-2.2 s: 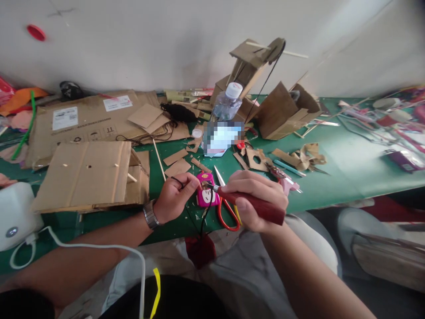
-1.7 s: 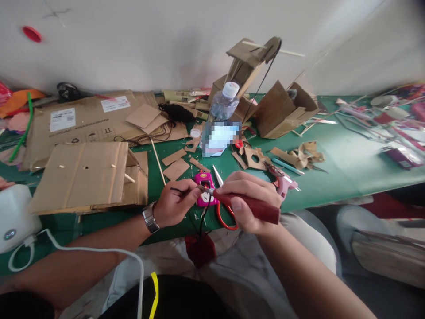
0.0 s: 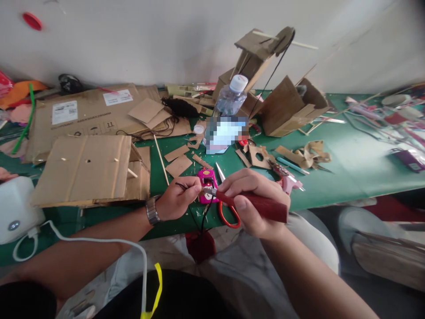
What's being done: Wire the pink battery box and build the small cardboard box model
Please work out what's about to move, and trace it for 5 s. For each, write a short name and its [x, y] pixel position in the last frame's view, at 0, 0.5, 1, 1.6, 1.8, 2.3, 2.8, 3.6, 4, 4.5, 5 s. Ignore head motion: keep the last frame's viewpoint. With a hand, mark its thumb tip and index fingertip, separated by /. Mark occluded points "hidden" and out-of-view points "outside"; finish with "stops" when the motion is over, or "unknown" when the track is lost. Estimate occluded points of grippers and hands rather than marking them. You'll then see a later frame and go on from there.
red-handled craft knife: [252, 205] [254, 205] [249, 206] [243, 206] [248, 206] [255, 189] [243, 202] [226, 215] [254, 201] [228, 198] [227, 200]
small cardboard piece with black cord: [201, 189] [202, 189] [201, 189] [201, 188] [201, 188] [197, 175] [198, 179] [196, 181] [197, 178] [201, 185] [203, 185]
left hand: [205, 184]/[191, 199] [205, 183]/[191, 198] [205, 184]/[192, 198] [202, 182]/[192, 197] [204, 183]/[192, 198] [194, 173]/[193, 186] [198, 179]/[195, 192] [197, 179]/[191, 192] [195, 175]/[190, 190] [201, 185]/[202, 193] [203, 186]/[206, 187]
right hand: [231, 196]/[225, 200] [232, 196]/[227, 200] [225, 197]/[222, 201] [220, 201]/[218, 202] [225, 199]/[223, 202] [226, 184]/[231, 181] [215, 197]/[219, 195] [203, 201]/[206, 202] [225, 191]/[229, 191] [208, 191]/[202, 187] [209, 191]/[203, 188]

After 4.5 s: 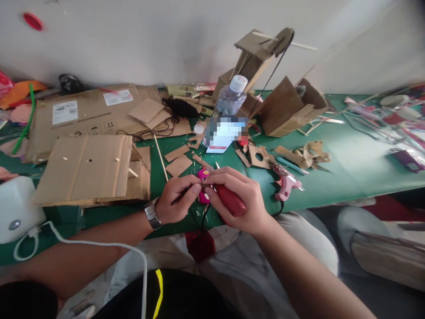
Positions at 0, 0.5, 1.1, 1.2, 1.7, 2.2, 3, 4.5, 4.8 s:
left hand: [201, 185]/[203, 193] [203, 186]/[206, 187] [206, 190]/[207, 189] [205, 189]/[207, 188] [209, 193]/[209, 189] [201, 180]/[204, 189] [203, 186]/[203, 187] [204, 192]/[201, 202] [205, 194]/[201, 207]
right hand: [208, 190]/[203, 187] [209, 190]/[204, 187] [209, 193]/[205, 192] [209, 192]/[204, 192] [213, 194]/[207, 196] [211, 187]/[208, 184] [209, 188]/[208, 188] [206, 196]/[211, 199] [207, 196]/[211, 198]

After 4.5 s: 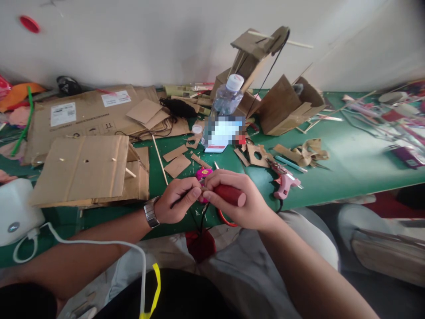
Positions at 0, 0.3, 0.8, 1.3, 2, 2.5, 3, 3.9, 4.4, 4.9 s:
red-handled craft knife: [227, 193] [227, 193] [246, 196] [235, 217] [225, 230] [220, 230] [221, 206] [230, 211] [227, 190] [229, 194]
small cardboard piece with black cord: [203, 187] [203, 188] [192, 177] [194, 179] [195, 179] [193, 177] [191, 173] [191, 172] [202, 185] [201, 181]
left hand: [201, 191]/[199, 202] [203, 193]/[199, 206] [189, 175]/[186, 195] [193, 176]/[188, 195] [194, 178]/[185, 195] [192, 177]/[183, 195] [191, 173]/[184, 191] [189, 171]/[187, 189] [202, 188]/[203, 197] [198, 181]/[194, 196]
right hand: [203, 195]/[208, 198] [204, 195]/[209, 197] [223, 191]/[222, 196] [214, 212]/[213, 218] [203, 216]/[200, 219] [197, 214]/[195, 217] [207, 211]/[196, 187] [208, 205]/[201, 192] [207, 190]/[209, 180] [211, 195]/[211, 185]

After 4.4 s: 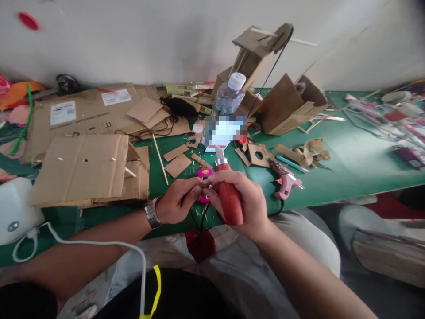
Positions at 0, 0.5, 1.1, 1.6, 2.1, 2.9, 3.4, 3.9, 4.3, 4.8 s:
red-handled craft knife: [228, 191] [230, 195] [239, 224] [236, 229] [229, 231] [226, 223] [222, 223] [212, 214] [230, 195] [231, 200]
small cardboard piece with black cord: [203, 185] [202, 181] [198, 176] [199, 182] [199, 180] [198, 178] [197, 176] [194, 170] [203, 185] [204, 189]
left hand: [202, 188]/[204, 197] [199, 181]/[195, 196] [198, 181]/[198, 191] [199, 187]/[188, 198] [198, 185]/[190, 196] [197, 181]/[188, 194] [197, 180]/[189, 193] [194, 173]/[186, 189] [202, 186]/[199, 198] [205, 194]/[206, 198]
right hand: [208, 190]/[210, 180] [212, 195]/[212, 185] [210, 226]/[210, 205] [203, 227]/[205, 207] [209, 216]/[202, 212] [205, 211]/[198, 205] [204, 213]/[196, 204] [197, 208]/[192, 203] [209, 189]/[209, 177] [212, 192]/[209, 190]

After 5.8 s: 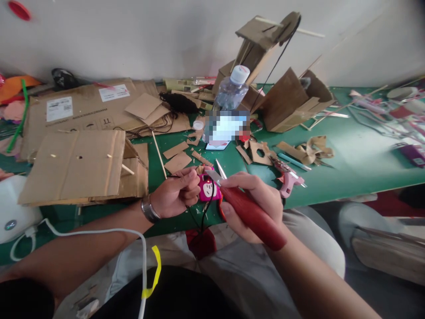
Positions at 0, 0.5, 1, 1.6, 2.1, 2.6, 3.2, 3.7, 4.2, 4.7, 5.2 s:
red-handled craft knife: [247, 211] [241, 213] [245, 217] [233, 228] [226, 221] [229, 222] [230, 223] [227, 223] [243, 201] [237, 190] [229, 203]
small cardboard piece with black cord: [200, 170] [200, 171] [202, 173] [200, 178] [197, 175] [198, 175] [198, 175] [197, 175] [199, 175] [204, 181] [205, 183]
left hand: [197, 170]/[197, 179] [198, 173]/[204, 178] [201, 174]/[205, 183] [200, 180]/[197, 189] [197, 177]/[195, 187] [197, 179]/[195, 189] [197, 178]/[195, 188] [196, 179]/[195, 187] [198, 177]/[197, 187] [204, 183]/[202, 194] [208, 177]/[201, 188]
right hand: [223, 203]/[222, 188] [219, 204]/[215, 193] [225, 204]/[210, 196] [214, 208]/[204, 204] [209, 204]/[197, 196] [208, 202]/[199, 194] [208, 206]/[198, 200] [207, 206]/[197, 198] [216, 192]/[211, 188] [211, 181]/[215, 176] [215, 189]/[207, 187]

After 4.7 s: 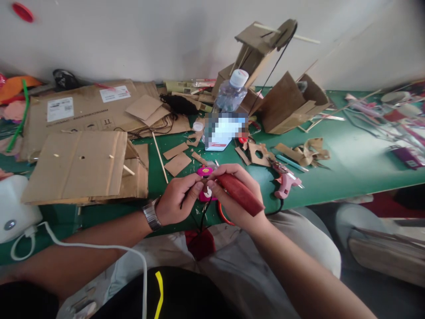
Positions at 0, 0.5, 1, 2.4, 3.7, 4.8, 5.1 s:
red-handled craft knife: [236, 191] [228, 202] [238, 209] [222, 218] [229, 203] [234, 208] [225, 219]
small cardboard piece with black cord: [204, 182] [205, 184] [199, 172] [199, 172] [195, 173] stops
left hand: [204, 184]/[201, 194] [208, 177]/[201, 189] [200, 173]/[199, 178] [198, 178]/[197, 182] [196, 179]/[198, 184] [196, 176]/[195, 192] [196, 175]/[205, 184]
right hand: [210, 181]/[214, 176] [214, 190]/[207, 187] [215, 201]/[211, 195] [202, 199]/[200, 199] [208, 193]/[207, 190] [208, 197]/[205, 196] [203, 201]/[198, 201]

